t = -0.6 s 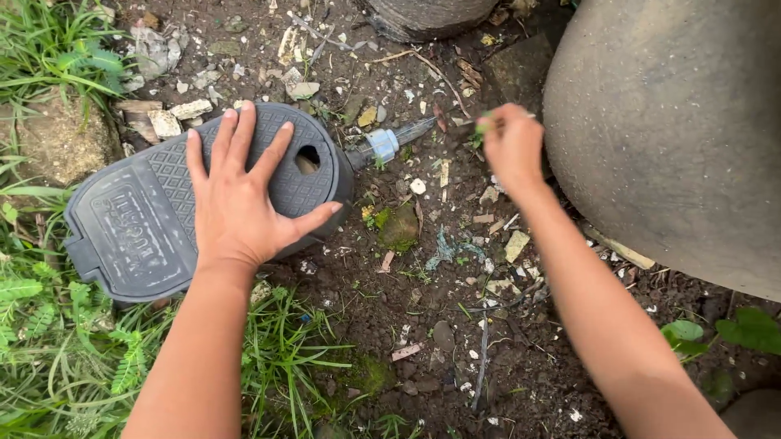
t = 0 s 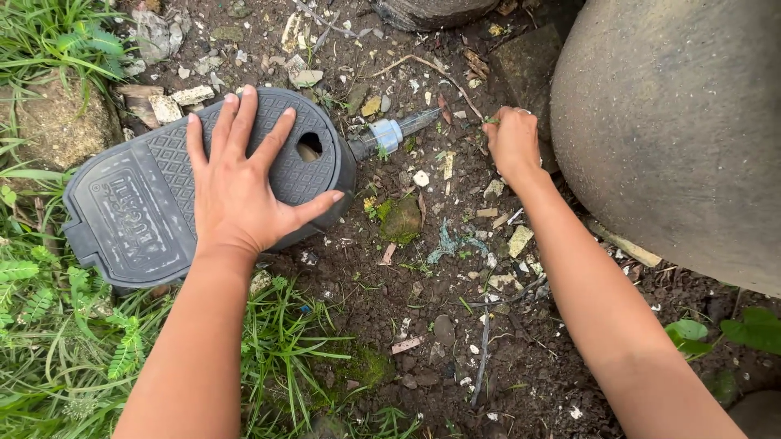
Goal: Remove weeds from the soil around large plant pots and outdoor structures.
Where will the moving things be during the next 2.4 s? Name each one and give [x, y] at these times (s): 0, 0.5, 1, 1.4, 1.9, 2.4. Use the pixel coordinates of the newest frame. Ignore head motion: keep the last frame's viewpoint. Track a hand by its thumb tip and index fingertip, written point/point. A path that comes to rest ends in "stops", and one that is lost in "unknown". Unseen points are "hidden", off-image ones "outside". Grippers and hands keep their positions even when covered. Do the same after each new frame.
small bunch of green weeds: [491, 121] [454, 160] [430, 164] [413, 167] [433, 121] hidden
thin curved brown twig: [436, 68] [450, 33] [352, 186] [345, 201] stops
right hand: [489, 126]/[496, 123] [465, 141]/[467, 138] [365, 224]/[370, 200] [400, 161]/[404, 160] [408, 114]/[416, 116] [366, 139]/[364, 133]

